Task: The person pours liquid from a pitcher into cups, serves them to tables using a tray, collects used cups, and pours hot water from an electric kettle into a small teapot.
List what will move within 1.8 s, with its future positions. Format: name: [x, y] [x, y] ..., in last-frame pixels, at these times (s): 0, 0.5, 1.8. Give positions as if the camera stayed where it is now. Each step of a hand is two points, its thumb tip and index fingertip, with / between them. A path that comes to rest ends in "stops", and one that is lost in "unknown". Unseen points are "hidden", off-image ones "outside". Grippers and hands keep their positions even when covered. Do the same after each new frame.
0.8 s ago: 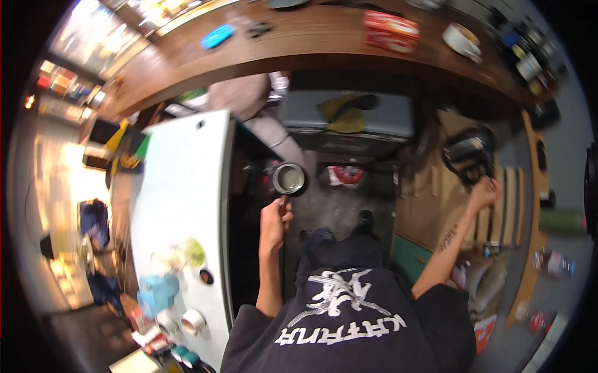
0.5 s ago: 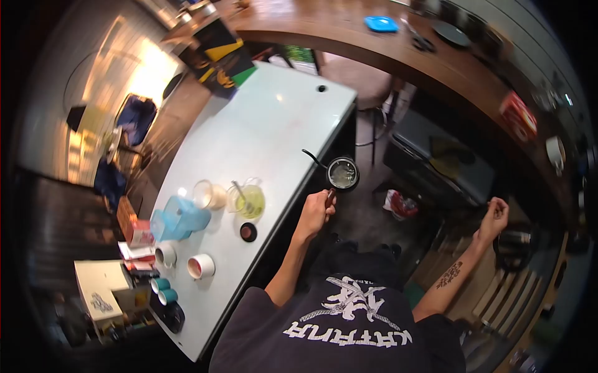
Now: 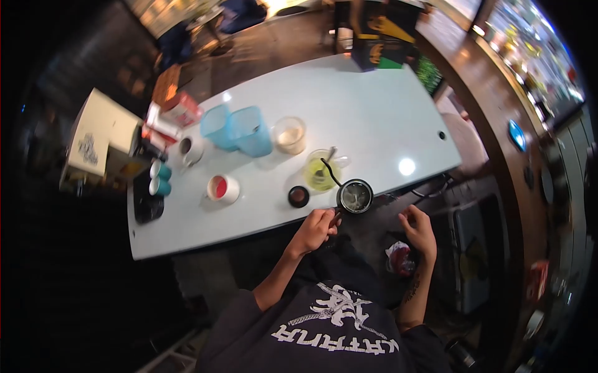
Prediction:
small black gooseneck teapot: [355, 197] [274, 206] [268, 194]
round black teapot lid: [298, 197] [298, 197] [276, 195]
left hand: [331, 208]/[337, 225] [262, 223]/[275, 234] [257, 203]/[264, 217]
right hand: [400, 217]/[404, 216] [304, 206]/[304, 191] [268, 202]/[275, 191]

